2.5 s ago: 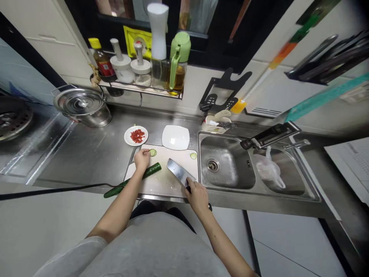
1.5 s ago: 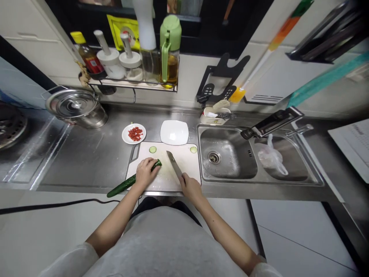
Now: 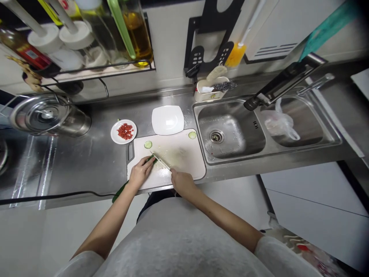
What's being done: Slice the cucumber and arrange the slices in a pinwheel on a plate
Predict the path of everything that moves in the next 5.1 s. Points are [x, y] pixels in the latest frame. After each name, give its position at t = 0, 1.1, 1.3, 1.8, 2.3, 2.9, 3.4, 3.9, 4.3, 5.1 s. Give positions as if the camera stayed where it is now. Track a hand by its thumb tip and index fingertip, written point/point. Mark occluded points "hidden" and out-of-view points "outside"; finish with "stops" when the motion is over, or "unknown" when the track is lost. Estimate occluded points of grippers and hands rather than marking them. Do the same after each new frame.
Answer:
kitchen knife: [165, 165] [163, 162] [163, 162] [163, 162] [163, 162] [163, 162] [164, 162] [173, 161] [173, 161] [182, 161]
long green cucumber: [131, 181] [153, 161] [153, 162] [153, 162] [154, 161] [154, 161] [154, 161] hidden hidden [138, 176]
round cucumber slice: hidden hidden hidden hidden hidden hidden hidden [157, 151] [156, 154] [149, 144]
left hand: [151, 164]/[155, 157] [150, 164]/[154, 158] [151, 163]/[154, 158] [150, 164]/[154, 158] [150, 164]/[155, 157] [150, 164]/[155, 156] [151, 163]/[155, 156] [151, 155]/[152, 147] [154, 153]/[155, 150] [146, 143]/[146, 141]
right hand: [174, 176]/[172, 173] [174, 176]/[170, 174] [174, 176]/[170, 174] [174, 176]/[170, 173] [174, 175]/[170, 173] [173, 174]/[169, 172] [174, 173]/[171, 172] [175, 170]/[177, 160] [179, 170]/[177, 159] [187, 172]/[189, 164]

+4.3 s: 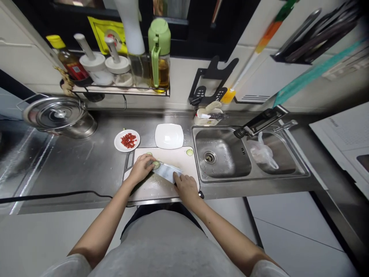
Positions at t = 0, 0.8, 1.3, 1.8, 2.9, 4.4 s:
kitchen knife: [171, 174] [179, 175] [179, 176] [166, 175] [164, 179] [162, 176]
long green cucumber: hidden [136, 185] [136, 185] [128, 192] [127, 191] [128, 189]
round cucumber slice: [156, 165] [149, 155] stops
left hand: [154, 164]/[156, 161] [147, 154]/[147, 152] [140, 154]/[140, 153] [150, 173]/[151, 168] stops
right hand: [176, 183]/[174, 173] [182, 186]/[185, 178] [183, 185]/[183, 180] [173, 185]/[172, 185] [170, 187]/[169, 187] [171, 190]/[167, 187]

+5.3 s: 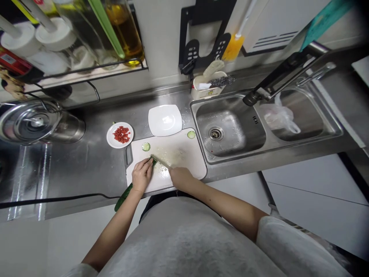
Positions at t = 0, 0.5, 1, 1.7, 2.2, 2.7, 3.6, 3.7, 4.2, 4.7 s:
kitchen knife: [164, 164] [163, 163] [172, 165] [178, 166] [184, 162] [184, 159] [176, 164] [175, 164] [165, 166] [164, 168]
round cucumber slice: hidden hidden [159, 158] [163, 160] [168, 157] [156, 146] stops
left hand: [151, 164]/[153, 160] [151, 164]/[153, 160] [146, 161]/[148, 157] [158, 158]/[160, 156] [166, 156]/[167, 154] [152, 146]/[153, 145] [152, 169]/[149, 162] [152, 169]/[149, 162] [152, 170]/[154, 161] [151, 169]/[153, 161]
right hand: [175, 177]/[171, 175] [173, 174]/[170, 172] [179, 176]/[178, 163] [184, 176]/[183, 163] [190, 172]/[188, 161] [191, 170]/[191, 159] [183, 171]/[183, 168] [182, 172]/[182, 169] [174, 176]/[173, 173] [173, 178]/[172, 174]

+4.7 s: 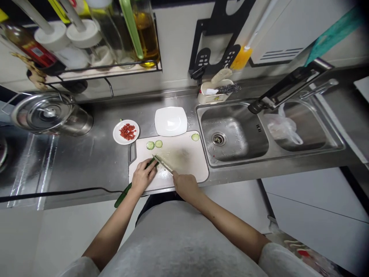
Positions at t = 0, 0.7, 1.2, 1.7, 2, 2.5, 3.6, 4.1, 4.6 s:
kitchen knife: [167, 167] [166, 166] [166, 165] [166, 165] [165, 164] [164, 163] [176, 157] [181, 157] [192, 159]
left hand: [154, 168]/[157, 160] [154, 168]/[157, 161] [154, 168]/[157, 161] [154, 168]/[157, 161] [155, 168]/[157, 160] [154, 168]/[158, 160] [153, 161]/[151, 151] [161, 148]/[164, 146] [156, 144]/[159, 142]
right hand: [175, 178]/[174, 174] [178, 180]/[173, 177] [176, 178]/[172, 175] [176, 177]/[172, 175] [175, 177]/[171, 175] [175, 176]/[171, 173] [183, 168]/[181, 157] [187, 166]/[184, 156] [199, 171]/[198, 160]

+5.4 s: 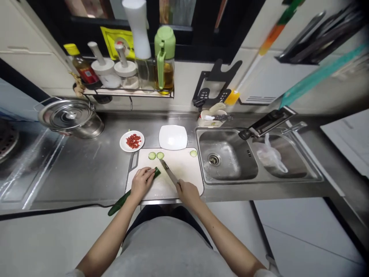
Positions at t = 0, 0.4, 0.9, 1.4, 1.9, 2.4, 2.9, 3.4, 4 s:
kitchen knife: [172, 176] [168, 176] [167, 176] [166, 176] stops
right hand: [178, 183]/[179, 186] [174, 187]/[174, 187] [178, 193]/[173, 189] [175, 190]/[171, 188] [175, 190]/[170, 188] [173, 188]/[169, 187] stops

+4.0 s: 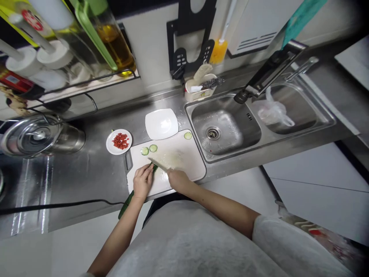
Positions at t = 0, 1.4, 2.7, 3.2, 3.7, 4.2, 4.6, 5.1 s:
kitchen knife: [162, 167] [185, 161] [181, 163] [167, 171] [165, 170] stops
round cucumber slice: hidden [161, 155] [155, 148] stops
left hand: [152, 170]/[154, 165] [156, 156]/[158, 155] [146, 167]/[149, 164] [151, 171]/[153, 165] stops
right hand: [172, 177]/[169, 176] [193, 171]/[192, 160] [187, 170]/[189, 170] [174, 179]/[174, 179] [175, 181]/[174, 181] [175, 181]/[172, 179] stops

